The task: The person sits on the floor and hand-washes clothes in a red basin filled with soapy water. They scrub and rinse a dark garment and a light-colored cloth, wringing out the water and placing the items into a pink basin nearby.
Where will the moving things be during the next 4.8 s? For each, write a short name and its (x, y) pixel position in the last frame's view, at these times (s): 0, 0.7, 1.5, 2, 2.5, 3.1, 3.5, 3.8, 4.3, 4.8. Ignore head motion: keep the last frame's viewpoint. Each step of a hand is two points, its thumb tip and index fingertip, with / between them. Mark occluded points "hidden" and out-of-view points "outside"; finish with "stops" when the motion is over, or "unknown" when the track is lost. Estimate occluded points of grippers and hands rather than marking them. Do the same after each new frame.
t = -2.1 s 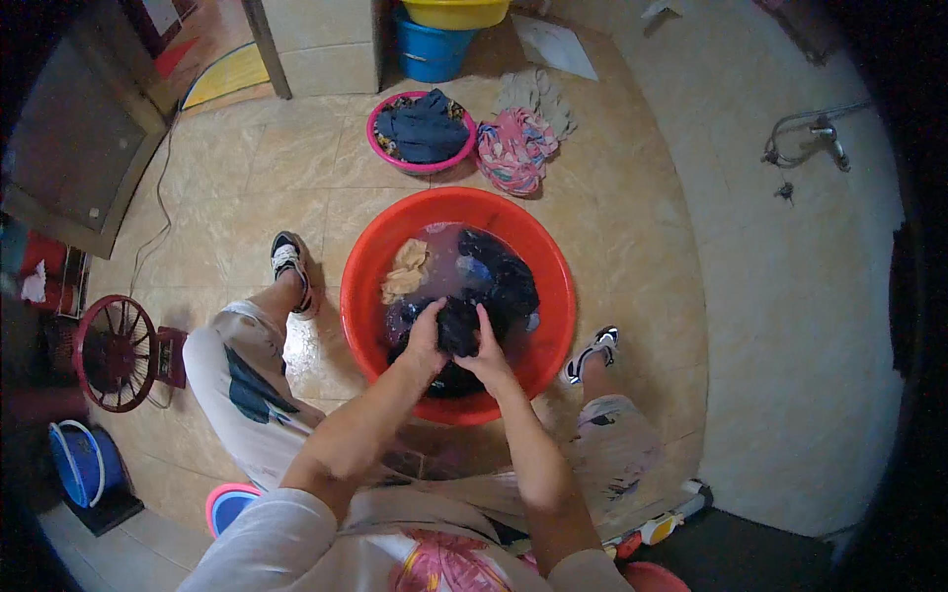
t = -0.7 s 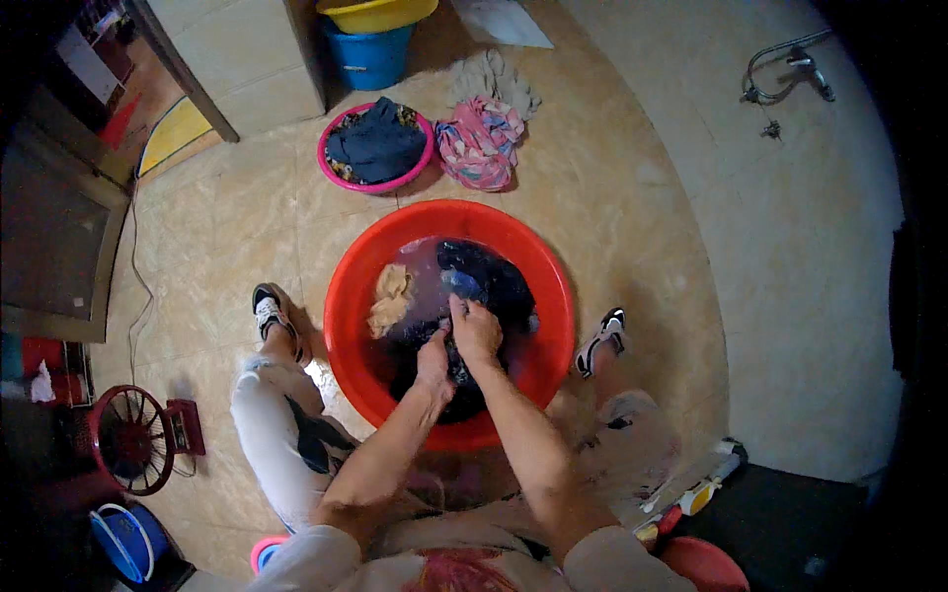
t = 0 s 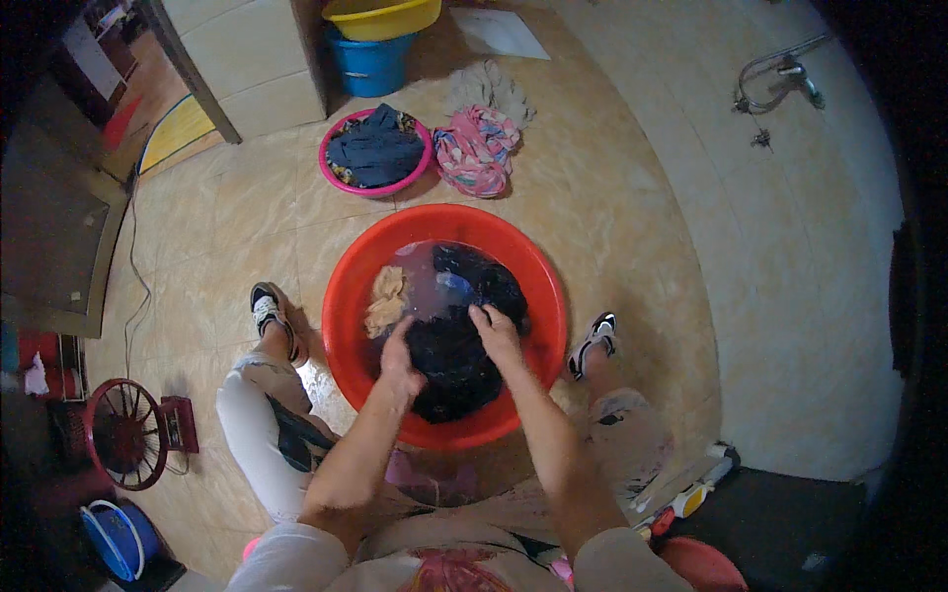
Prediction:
wet black garment: (452, 361) (447, 356) (448, 373) (436, 377) (430, 363) (434, 360) (440, 366) (442, 365) (446, 368) (438, 370)
left hand: (413, 315)/(437, 315) (416, 321)/(432, 317) (433, 330)/(451, 328) (422, 343)/(437, 341) (379, 348)/(408, 345) (399, 325)/(405, 319) (420, 341)/(439, 334) (415, 346)/(427, 330) (428, 345)/(433, 331) (414, 331)/(405, 307)
right hand: (474, 308)/(480, 310) (410, 362)/(408, 350) (442, 312)/(447, 323) (421, 337)/(429, 349) (439, 315)/(435, 287) (470, 360)/(473, 334) (478, 321)/(456, 327) (482, 312)/(467, 300) (503, 329)/(476, 319) (463, 345)/(457, 329)

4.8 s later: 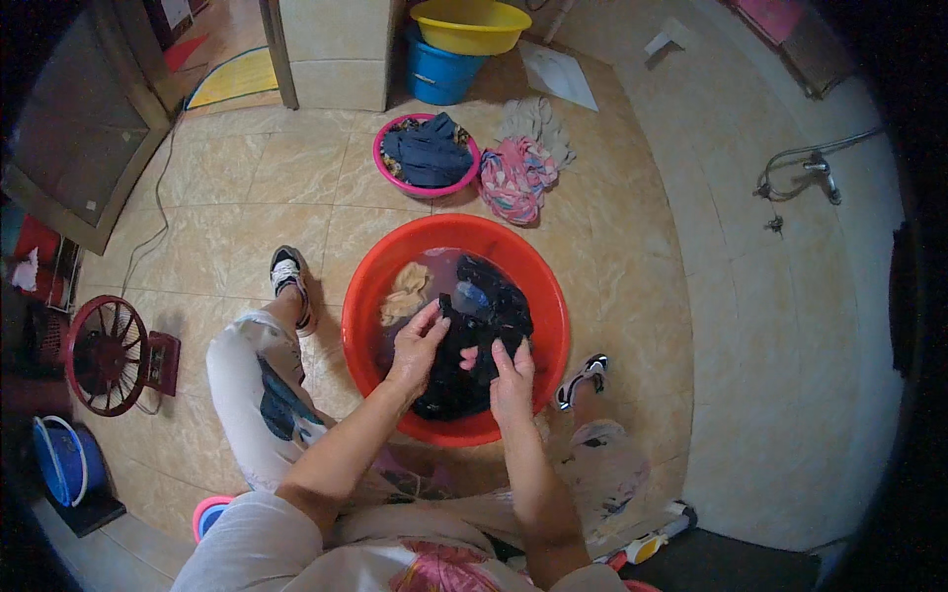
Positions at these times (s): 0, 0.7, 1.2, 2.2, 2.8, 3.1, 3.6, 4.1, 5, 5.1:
wet black garment: (462, 361) (465, 351) (457, 357) (443, 375) (453, 369) (453, 369) (465, 372) (439, 366) (467, 372) (475, 355)
left hand: (449, 321)/(443, 298) (459, 323)/(454, 299) (442, 318)/(450, 338) (436, 327)/(457, 341) (459, 347)/(472, 360) (460, 348)/(475, 355) (465, 346)/(470, 352) (407, 328)/(408, 321) (454, 269)/(473, 274) (454, 276)/(477, 291)
right hand: (494, 342)/(490, 328) (490, 319)/(495, 304) (425, 353)/(431, 362) (441, 375)/(444, 370) (475, 326)/(474, 340) (473, 327)/(471, 345) (483, 358)/(508, 333) (463, 346)/(472, 325) (441, 317)/(448, 303) (480, 266)/(482, 263)

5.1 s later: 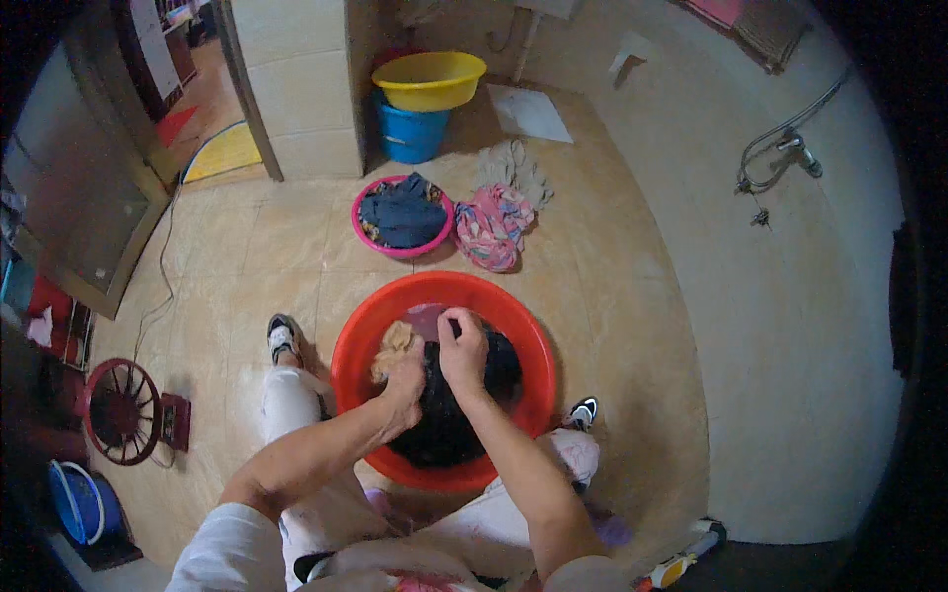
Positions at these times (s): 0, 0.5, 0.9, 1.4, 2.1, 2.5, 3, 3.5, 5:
wet black garment: (441, 404) (438, 409) (433, 411) (456, 399) (441, 380) (447, 390) (419, 403) (442, 409) (434, 411)
left hand: (417, 333)/(442, 344) (442, 323)/(450, 329) (442, 319)/(463, 330) (453, 320)/(466, 328) (411, 301)/(437, 304) (425, 340)/(442, 346) (417, 319)/(430, 318) (441, 337)/(452, 343) (426, 338)/(438, 348)
right hand: (434, 322)/(436, 319) (432, 329)/(435, 339) (426, 341)/(436, 352) (471, 308)/(473, 321) (456, 375)/(452, 345) (489, 314)/(491, 317) (403, 383)/(410, 382) (441, 329)/(449, 342) (434, 332)/(441, 342)

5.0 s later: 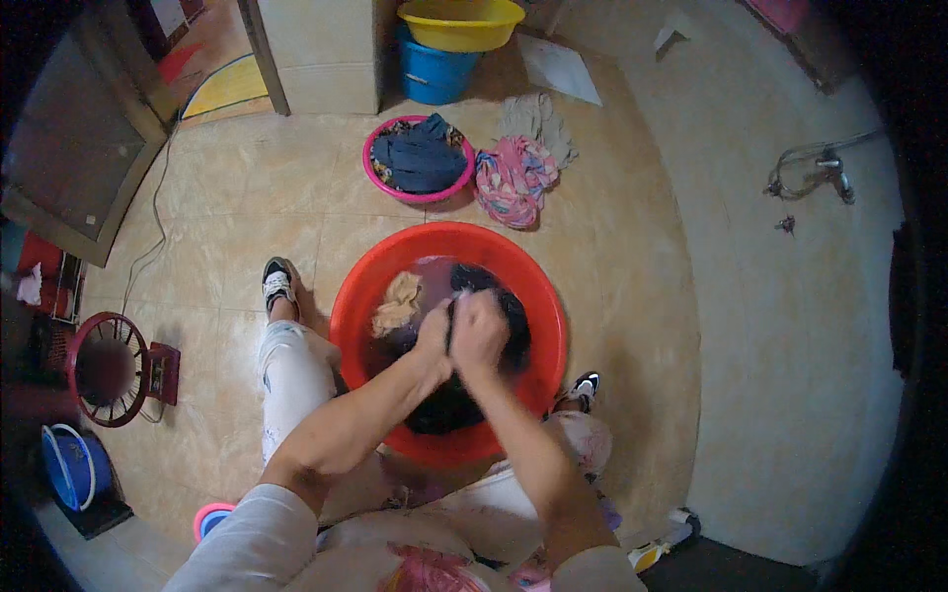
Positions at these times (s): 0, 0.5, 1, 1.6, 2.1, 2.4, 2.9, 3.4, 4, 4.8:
wet black garment: (450, 382) (464, 349) (457, 366) (459, 361) (465, 372) (470, 362) (460, 368) (461, 368) (440, 347) (432, 364)
left hand: (448, 300)/(460, 312) (429, 270)/(462, 281) (461, 301)/(484, 306) (452, 304)/(471, 299) (487, 350)/(485, 340) (473, 330)/(477, 312) (474, 333)/(476, 312) (471, 324)/(476, 307) (412, 285)/(416, 263) (414, 304)/(432, 307)
right hand: (460, 297)/(465, 307) (521, 282)/(506, 294) (484, 335)/(498, 329) (490, 321)/(484, 315) (512, 313)/(510, 294) (540, 301)/(538, 296) (516, 321)/(519, 317) (522, 321)/(521, 307) (470, 366)/(478, 332) (415, 332)/(424, 332)

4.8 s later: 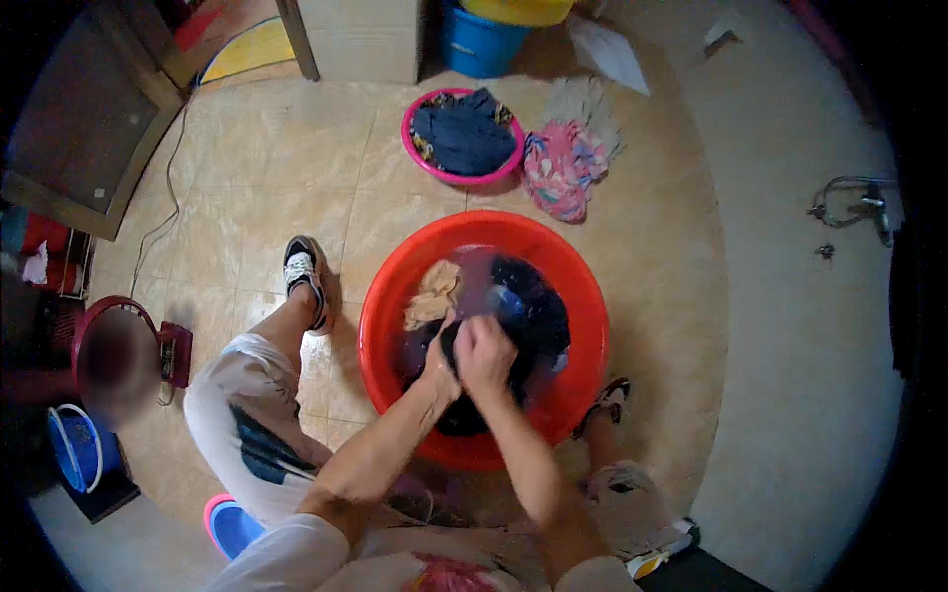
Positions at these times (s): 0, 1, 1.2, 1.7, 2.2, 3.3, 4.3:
wet black garment: (465, 373) (462, 355) (473, 334) (458, 343) (457, 351) (459, 331) (462, 329)
left hand: (445, 304)/(467, 308) (444, 298)/(451, 307) (438, 280)/(457, 292) (424, 267)/(423, 271) (415, 285)/(429, 285) (417, 280)/(413, 274) (431, 285)/(419, 280)
right hand: (448, 338)/(457, 337) (467, 315)/(475, 301) (431, 344)/(434, 330) (444, 310)/(450, 289) (466, 308)/(475, 295) (474, 286)/(480, 284) (477, 294)/(481, 293)

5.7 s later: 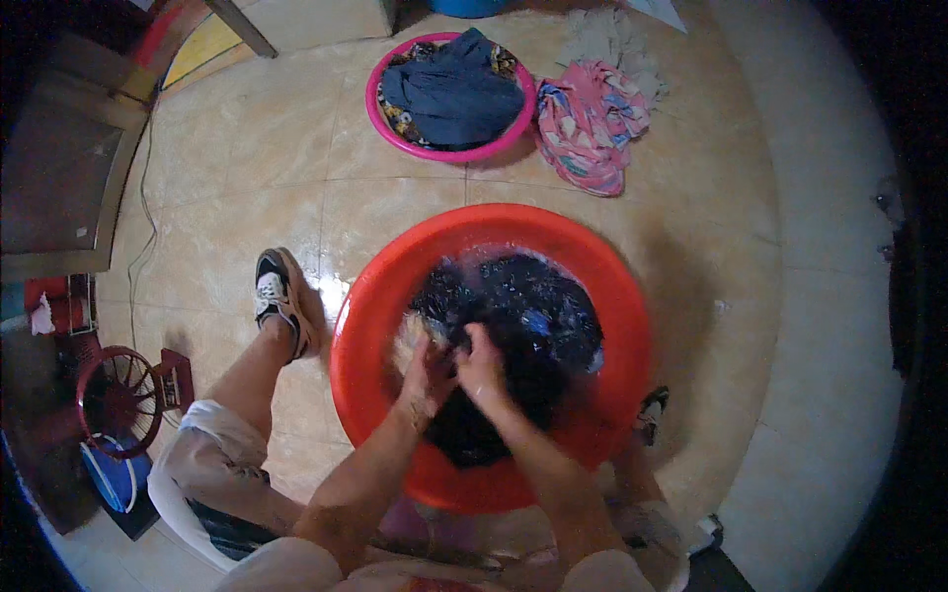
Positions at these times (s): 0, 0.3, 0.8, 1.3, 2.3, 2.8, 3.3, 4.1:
wet black garment: (477, 385) (472, 407) (489, 423) (480, 515) (479, 503) (501, 494) (491, 484) (491, 484)
left hand: (420, 330)/(442, 323) (427, 335)/(450, 336) (474, 397)/(484, 364) (477, 496)/(497, 430) (474, 456)/(480, 463) (478, 463)/(494, 446) (482, 498)/(490, 473) (477, 481)/(490, 461)
right hand: (464, 351)/(473, 329) (407, 461)/(407, 436) (526, 363)/(531, 347) (507, 488)/(515, 469) (505, 473)/(505, 469) (578, 451)/(557, 437) (566, 458)/(541, 431) (557, 447)/(535, 419)

